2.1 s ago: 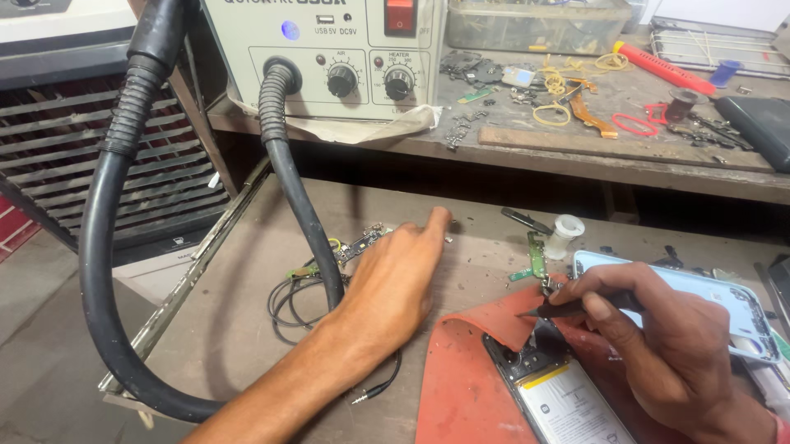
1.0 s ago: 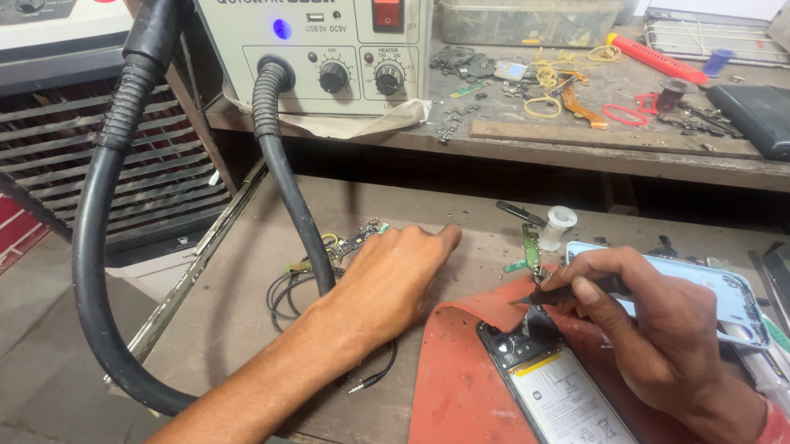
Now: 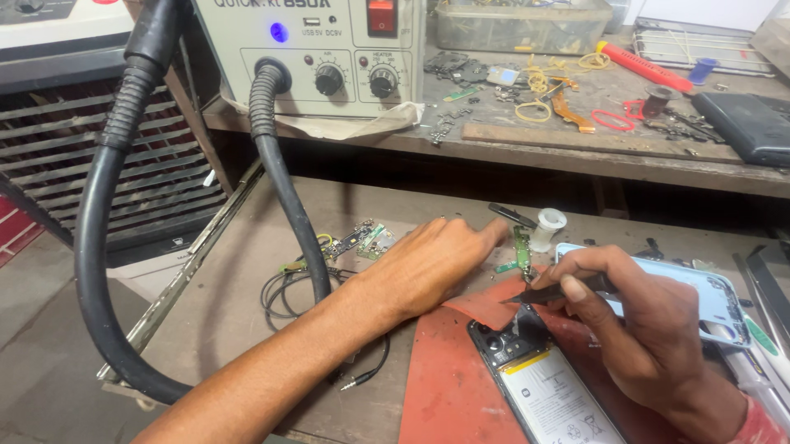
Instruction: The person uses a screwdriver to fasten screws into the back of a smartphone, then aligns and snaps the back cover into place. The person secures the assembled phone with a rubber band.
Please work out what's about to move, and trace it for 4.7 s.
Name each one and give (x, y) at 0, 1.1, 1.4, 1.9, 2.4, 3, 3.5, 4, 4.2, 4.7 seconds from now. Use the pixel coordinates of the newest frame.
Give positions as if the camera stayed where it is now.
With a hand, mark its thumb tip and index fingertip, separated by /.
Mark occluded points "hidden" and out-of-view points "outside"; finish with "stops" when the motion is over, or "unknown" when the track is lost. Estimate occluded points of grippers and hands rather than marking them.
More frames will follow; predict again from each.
black and teal precision screwdriver: (558, 291) (558, 289) (553, 281) (548, 248) (571, 261) (581, 256) (567, 259) (534, 262) (526, 265) (526, 269)
red rubber work mat: (518, 376) (518, 375) (519, 372) (538, 376) stops
left hand: (474, 270)/(494, 235) (472, 249)/(511, 245) (448, 248)/(499, 236) (420, 220)/(441, 209) (466, 300)/(489, 285) (492, 352)/(501, 306) (501, 433)/(507, 306) (444, 300)/(449, 287) (441, 303)/(443, 298) (435, 283)/(442, 276)
right hand: (569, 282)/(558, 270) (576, 277)/(564, 262) (566, 277)/(559, 258) (558, 258)/(547, 227) (581, 241)/(582, 218) (592, 229)/(594, 206) (584, 227)/(584, 206) (552, 254)/(547, 235) (543, 258)/(537, 243) (544, 256)/(538, 244)

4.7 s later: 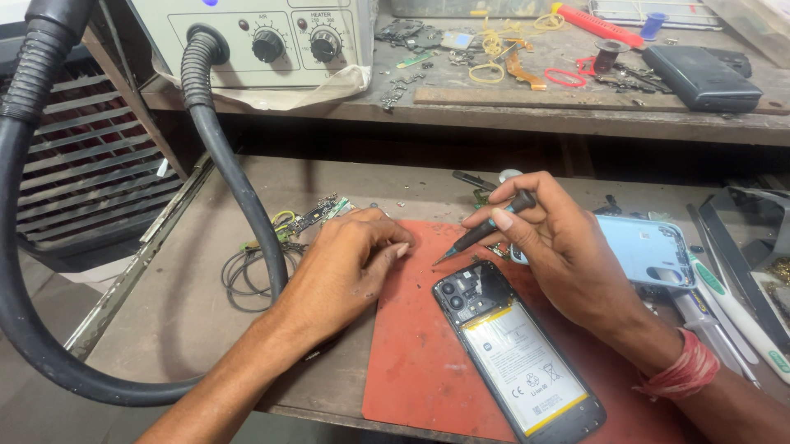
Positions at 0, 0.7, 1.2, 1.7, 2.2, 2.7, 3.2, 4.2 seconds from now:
black and teal precision screwdriver: (485, 229) (498, 218) (532, 196) (539, 194) (549, 193) (556, 195) (550, 196) (560, 190)
left hand: (397, 251)/(405, 244) (418, 269)/(421, 265) (455, 214)/(453, 225) (432, 212)/(431, 212) (439, 211)/(437, 197) (459, 217)/(454, 207) (453, 217)/(448, 211) (441, 204)/(460, 219)
right hand: (501, 215)/(495, 204) (513, 200)/(508, 189) (558, 173)/(559, 155) (572, 165)/(573, 152) (584, 162)/(587, 152) (588, 169)/(599, 160) (582, 170)/(590, 161) (534, 196)/(586, 148)

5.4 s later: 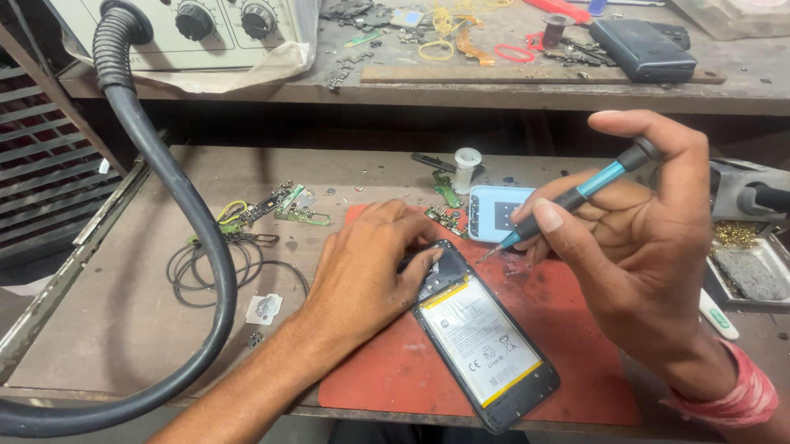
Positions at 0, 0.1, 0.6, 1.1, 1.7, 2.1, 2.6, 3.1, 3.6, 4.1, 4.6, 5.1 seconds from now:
black and teal precision screwdriver: (574, 197) (574, 196) (580, 193) (607, 208) (579, 249) (567, 268) (564, 278) (560, 285) (557, 290) (556, 289) (556, 292) (551, 296)
black smartphone with exposed battery: (479, 335) (481, 334) (479, 336) (473, 326) (456, 299) stops
left hand: (438, 257)/(432, 238) (443, 272)/(451, 237) (445, 383)/(504, 290) (445, 378)/(479, 273) (443, 352)/(459, 245) (440, 344)/(458, 245) (451, 361)/(472, 265) (451, 361)/(471, 267) (452, 362)/(472, 265) (451, 362)/(468, 270) stops
right hand: (551, 202)/(603, 125) (549, 201)/(604, 124) (557, 199)/(611, 119) (583, 213)/(644, 131) (552, 263)/(600, 169) (544, 288)/(584, 198) (554, 292)/(585, 220) (548, 303)/(574, 231) (545, 310)/(567, 239) (542, 310)/(567, 236) (542, 309)/(571, 240) (521, 321)/(553, 242)

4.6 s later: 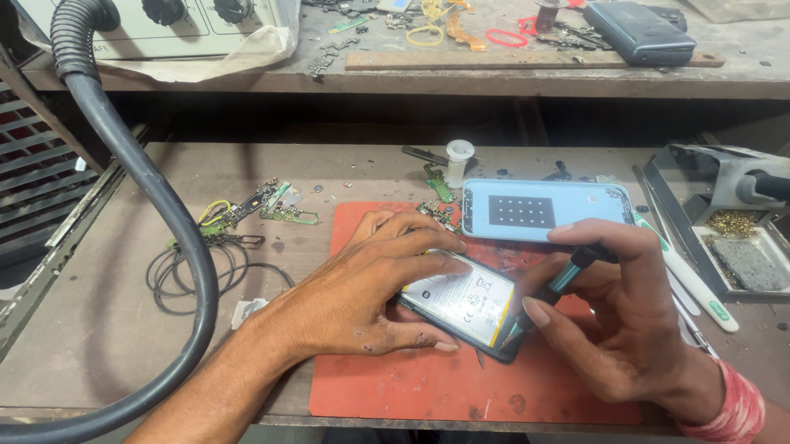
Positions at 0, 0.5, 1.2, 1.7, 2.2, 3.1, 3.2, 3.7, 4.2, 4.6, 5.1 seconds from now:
black and teal precision screwdriver: (552, 291) (547, 296) (536, 314) (538, 308) (544, 318) (539, 322) (537, 319) (534, 315) stops
right hand: (537, 309)/(566, 237) (516, 322)/(548, 240) (517, 333)/(536, 265) (531, 320)/(537, 267) (539, 345)/(554, 277) (530, 357)/(539, 285) (535, 340)/(530, 282) (524, 337)/(521, 276) (536, 329)/(527, 268) (530, 335)/(521, 274) (536, 338)/(532, 276)

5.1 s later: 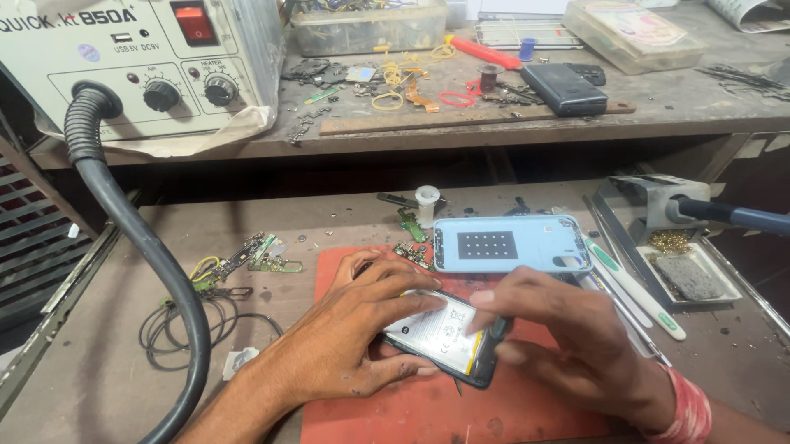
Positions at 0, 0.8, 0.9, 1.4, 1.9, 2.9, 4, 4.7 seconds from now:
black and teal precision screwdriver: (496, 331) (502, 337) (504, 333) (501, 330) (512, 300) (515, 295) (542, 274) (547, 269)
left hand: (429, 386)/(442, 304) (425, 383)/(440, 306) (426, 384)/(442, 305) (423, 384)/(437, 285) (317, 241)/(322, 227) (331, 286)/(334, 278) (414, 267)/(420, 249) (451, 271)/(454, 270)
right hand: (498, 355)/(485, 299) (491, 362)/(493, 304) (485, 362)/(488, 292) (490, 353)/(488, 292) (532, 285)/(529, 242) (537, 277)/(536, 235) (564, 255)/(573, 213) (573, 249)/(592, 209)

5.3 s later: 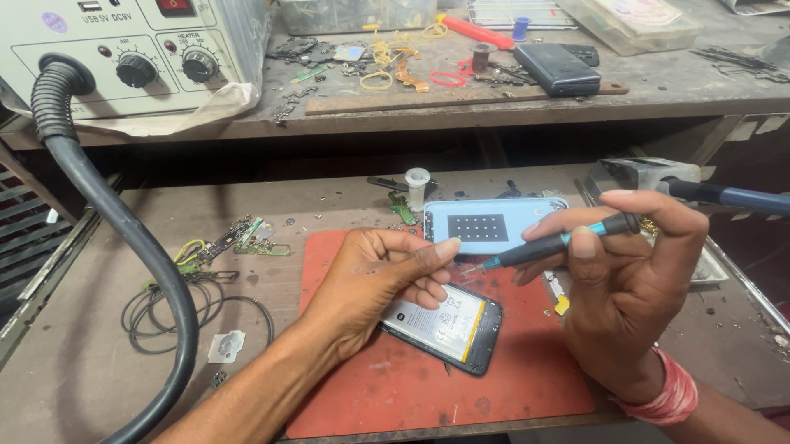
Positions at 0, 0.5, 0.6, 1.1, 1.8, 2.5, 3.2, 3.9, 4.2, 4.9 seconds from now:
black and teal precision screwdriver: (549, 245) (544, 238) (544, 239) (544, 239) (538, 233) (542, 234) (554, 225) stops
left hand: (448, 249)/(445, 268) (446, 240)/(447, 270) (446, 240)/(447, 271) (448, 244)/(447, 270) (450, 244)/(447, 275) (418, 239)/(446, 257) (453, 254)/(436, 260) (406, 214)/(409, 218) (408, 216)/(414, 223) (451, 240)/(454, 265)
right hand: (580, 232)/(616, 198) (571, 227)/(612, 205) (572, 228)/(615, 204) (572, 228)/(612, 206) (524, 243)/(584, 197) (528, 244)/(591, 195) (537, 229)/(605, 185) stops

